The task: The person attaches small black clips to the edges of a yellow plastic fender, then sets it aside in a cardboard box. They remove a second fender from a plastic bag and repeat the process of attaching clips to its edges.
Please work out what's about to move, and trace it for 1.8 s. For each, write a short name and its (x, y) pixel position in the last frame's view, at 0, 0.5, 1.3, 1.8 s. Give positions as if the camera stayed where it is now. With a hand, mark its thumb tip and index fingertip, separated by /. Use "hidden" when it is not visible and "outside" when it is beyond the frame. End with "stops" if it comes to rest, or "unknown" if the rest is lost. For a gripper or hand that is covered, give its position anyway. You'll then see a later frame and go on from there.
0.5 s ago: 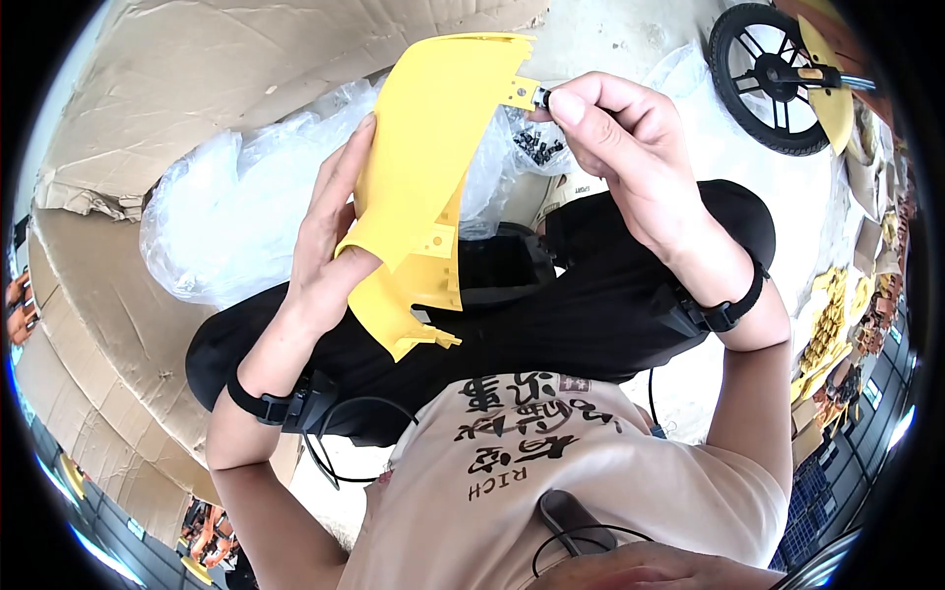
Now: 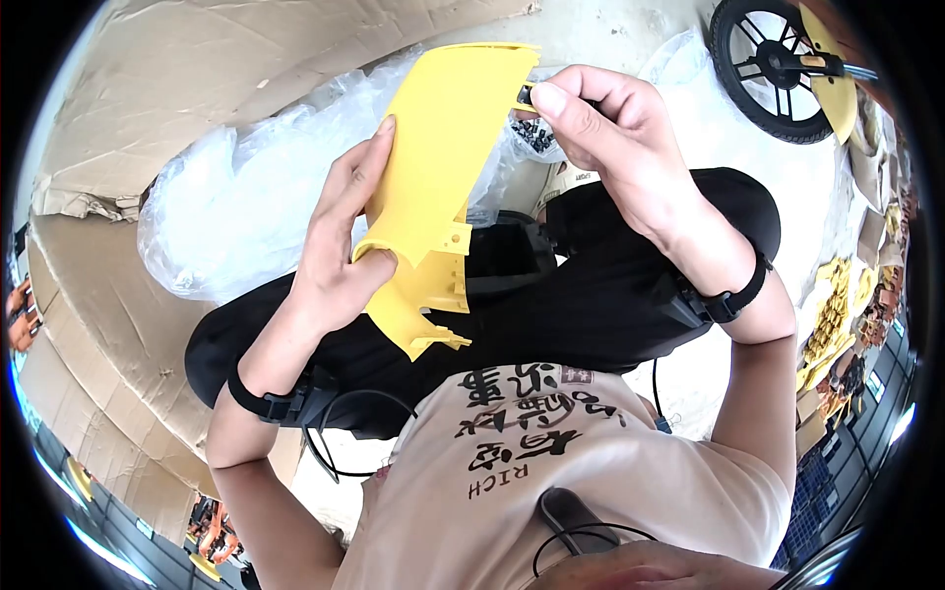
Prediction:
yellow plastic fender: (431, 174) (436, 215) (397, 197) (391, 183)
small black clip: (527, 94) (537, 96) (481, 55) (444, 39)
small black clip: hidden hidden (539, 147) (477, 152)
left hand: (380, 254)/(391, 122) (375, 280)/(404, 134) (360, 233)/(364, 116) (362, 208)/(348, 119)
right hand: (547, 90)/(519, 111) (560, 84)/(521, 141) (527, 85)/(490, 112) (493, 151)/(452, 135)

